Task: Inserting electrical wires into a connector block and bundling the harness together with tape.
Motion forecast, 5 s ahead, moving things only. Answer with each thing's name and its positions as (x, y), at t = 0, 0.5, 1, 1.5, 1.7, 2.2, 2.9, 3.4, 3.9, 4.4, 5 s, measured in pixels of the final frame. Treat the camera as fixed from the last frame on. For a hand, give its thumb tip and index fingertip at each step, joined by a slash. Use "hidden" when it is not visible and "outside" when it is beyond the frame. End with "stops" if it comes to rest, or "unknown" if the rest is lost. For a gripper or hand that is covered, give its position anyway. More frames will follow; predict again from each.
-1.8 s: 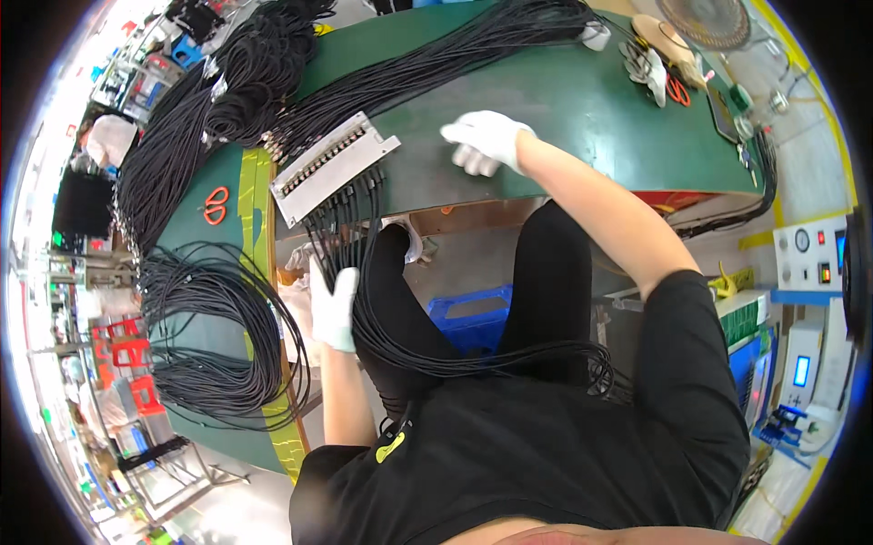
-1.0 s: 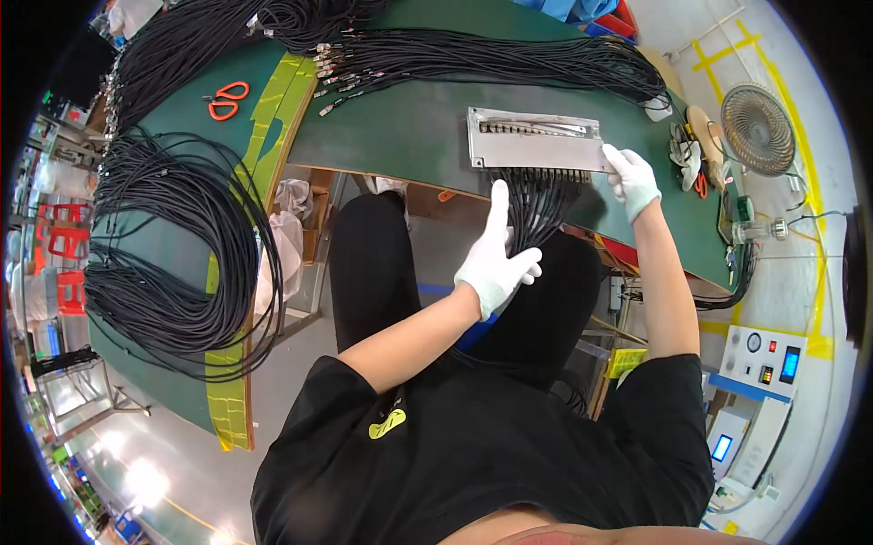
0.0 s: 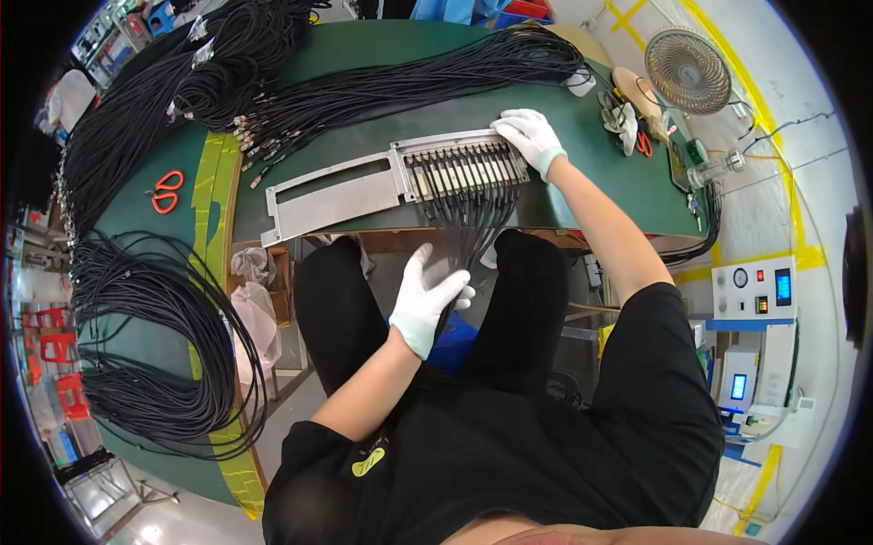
small bunch of black cables: (461, 272) (476, 280) (532, 308) (347, 268) (339, 282) (395, 73) hidden hidden hidden hidden hidden
thick long bundle of black cables: (416, 82) (416, 82) (416, 82) (416, 82) (416, 82) (416, 82) (395, 95) (404, 101) (383, 93) (389, 95) (395, 93)
roll of clear tape: (581, 82) (581, 82) (581, 82) (581, 82) (581, 82) (581, 82) (581, 82) (581, 82) (581, 82) (590, 113) (583, 117)
left hand: (459, 274)/(437, 247) (499, 210)/(529, 220) (538, 317)/(550, 325) (334, 241)/(368, 212) (227, 206)/(256, 174) (401, 52)/(410, 68) (303, 139)/(314, 78) (294, 137)/(296, 115) (225, 159)/(248, 91) (415, 39)/(392, 32) (497, 100)/(488, 54)
right hand: (493, 129)/(490, 121) (495, 134)/(490, 126) (489, 131)/(486, 125) (412, 326)/(377, 260) (449, 342)/(427, 320) (587, 61)/(581, 34) (501, 108)/(522, 76) (494, 111)/(507, 82) (556, 118)/(580, 90) (574, 137)/(587, 117) (524, 117)/(524, 106)

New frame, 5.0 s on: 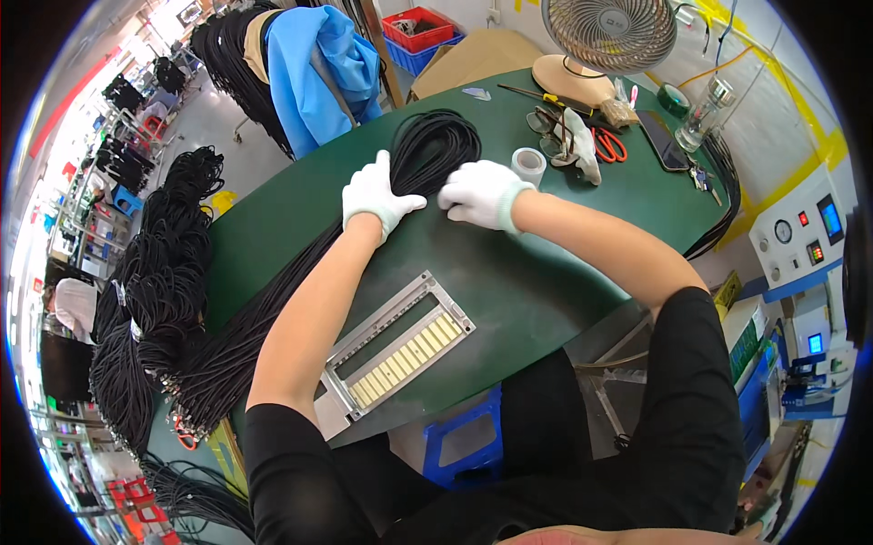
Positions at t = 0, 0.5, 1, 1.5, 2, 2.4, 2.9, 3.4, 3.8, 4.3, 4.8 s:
metal hinged connector jig: (400, 346) (400, 346) (408, 332) (411, 369) stops
thick long bundle of black cables: (311, 266) (326, 269) (334, 277) (334, 277) (334, 277) (334, 277) (334, 277) (302, 305) (289, 317) (310, 311) (329, 287)
roll of clear tape: (528, 166) (565, 191) (545, 225) (492, 288) (518, 309) (553, 222) (425, 155) (460, 178) (474, 185) (514, 191) (479, 252)
left hand: (421, 204)/(383, 152) (438, 231)/(417, 166) (398, 335)/(385, 298) (477, 341)/(458, 316) (522, 363)/(515, 363) (496, 299)/(495, 298) (442, 205)/(457, 216) (444, 213)/(451, 225) (455, 219)/(458, 229) (439, 251)/(459, 226) (430, 178)/(442, 182)
right hand: (459, 211)/(452, 197) (544, 197)/(539, 163) (573, 226)/(551, 188) (516, 332)/(515, 255) (528, 312)/(488, 289) (559, 239)/(530, 204) (414, 167)/(428, 160) (450, 188)/(474, 196) (464, 191)/(475, 196) (483, 179)/(460, 204) (496, 247)/(476, 288)

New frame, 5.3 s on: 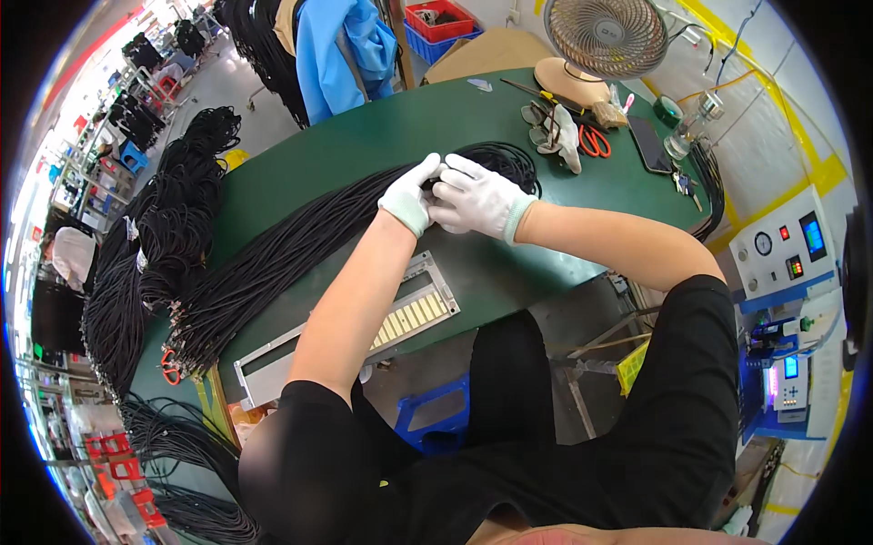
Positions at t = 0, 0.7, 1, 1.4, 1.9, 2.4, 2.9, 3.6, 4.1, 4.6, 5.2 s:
thick long bundle of black cables: (331, 221) (326, 232) (331, 230) (339, 223) (327, 226) (319, 228) (317, 222) (314, 238) (312, 244) (310, 227) (295, 236)
roll of clear tape: (447, 195) (467, 173) (442, 155) (455, 150) (458, 216) (448, 184) (442, 144) (463, 203) (438, 229) (387, 235) (494, 117)
left hand: (431, 153)/(446, 160) (453, 195)/(449, 199) (452, 207)/(449, 211) (458, 204)/(453, 177) (455, 196)/(461, 182) (423, 184)/(456, 166) (422, 190)/(444, 168) (468, 214)/(462, 215) (444, 202)/(454, 202) (371, 216)/(379, 194) (367, 311)/(383, 287)
right hand: (450, 219)/(440, 208) (477, 192)/(470, 159) (442, 168)/(441, 161) (449, 136)/(435, 147) (460, 160)/(462, 138) (465, 200)/(451, 156) (441, 114)/(440, 112) (427, 184)/(414, 130) (410, 198)/(403, 143) (386, 238)/(370, 192) (449, 198)/(427, 136)

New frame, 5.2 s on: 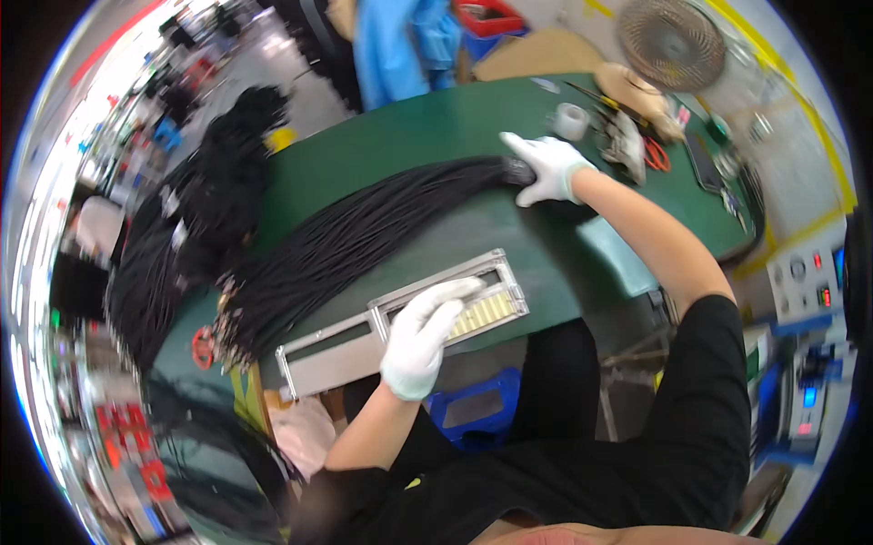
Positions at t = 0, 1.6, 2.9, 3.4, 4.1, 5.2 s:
metal hinged connector jig: (453, 300) (453, 300) (396, 271) (392, 284) stops
thick long bundle of black cables: (368, 221) (132, 255) hidden hidden hidden hidden
left hand: (454, 307)/(469, 284) (200, 332)/(191, 315) (268, 478)/(259, 472) (277, 453)/(262, 466) (237, 468)/(243, 460) (243, 468)/(244, 463)
right hand: (526, 201)/(508, 136) (255, 270)/(233, 221) (450, 234)/(440, 214) unknown

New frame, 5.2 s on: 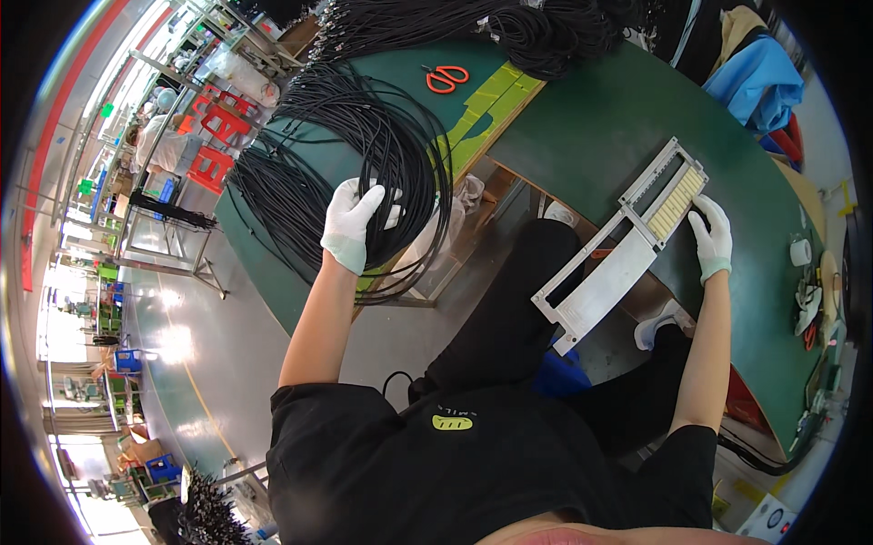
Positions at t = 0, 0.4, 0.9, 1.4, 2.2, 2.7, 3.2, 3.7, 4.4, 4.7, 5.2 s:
small looped bunch of black cables: (374, 191) (374, 190) (338, 201) (457, 287) (538, 297) (596, 297) (597, 270) (522, 183) (583, 182) (701, 238) (750, 283)
single black cable with metal plug: hidden hidden hidden hidden hidden hidden hidden hidden hidden (647, 237) (713, 292)
left hand: (379, 187)/(379, 185) (383, 186)/(380, 185) (339, 184)/(360, 188) (474, 308)/(456, 298) (501, 361)/(504, 333) (495, 283)/(531, 270) (466, 232)/(491, 232) (292, 124)/(320, 100) (317, 59)/(360, 31) (545, 105)/(568, 94) (667, 215)/(689, 184)

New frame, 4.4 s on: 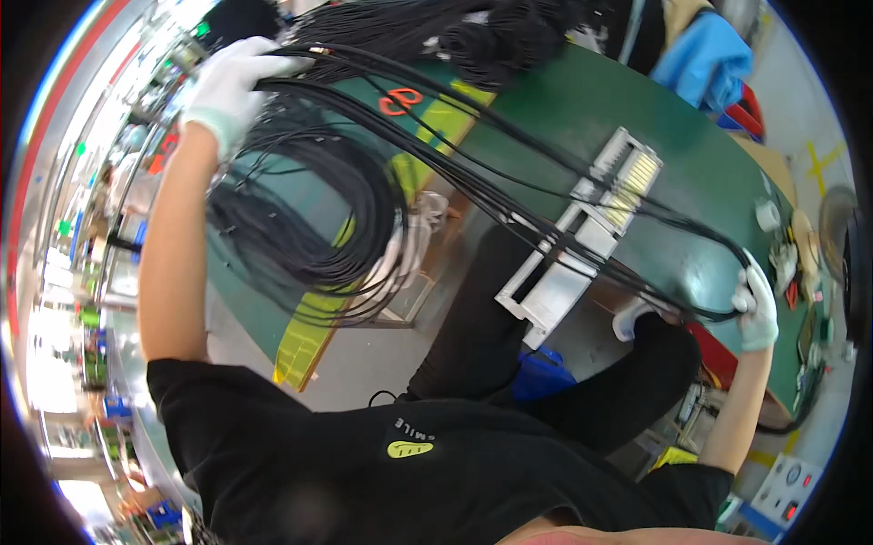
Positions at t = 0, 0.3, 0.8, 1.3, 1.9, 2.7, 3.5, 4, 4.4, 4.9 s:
small looped bunch of black cables: (518, 177) (655, 214) (713, 247) (724, 255) (720, 247) stops
single black cable with metal plug: hidden (597, 222) (674, 263) (674, 263) (633, 212) (624, 226) (625, 238) stops
single black cable with metal plug: hidden hidden hidden (631, 170) (631, 170) (631, 170) (631, 170) (641, 182) (642, 215) (631, 212)
left hand: (269, 96)/(305, 67) (480, 114)/(500, 100) (617, 200)/(634, 166) (557, 218)/(567, 200) (583, 225)/(579, 209) (576, 198)/(570, 196) (607, 242)/(615, 217) (608, 234)/(613, 221) (605, 208)/(599, 200) (601, 207)/(599, 207)
right hand: (753, 270)/(745, 253) (808, 292)/(809, 284) (714, 255)/(729, 224) (675, 202)/(683, 192) (619, 213)/(624, 209) (631, 237)/(636, 235) (631, 242)/(638, 240) (656, 198)/(660, 198) (641, 231)/(650, 217) (635, 229)/(645, 226)

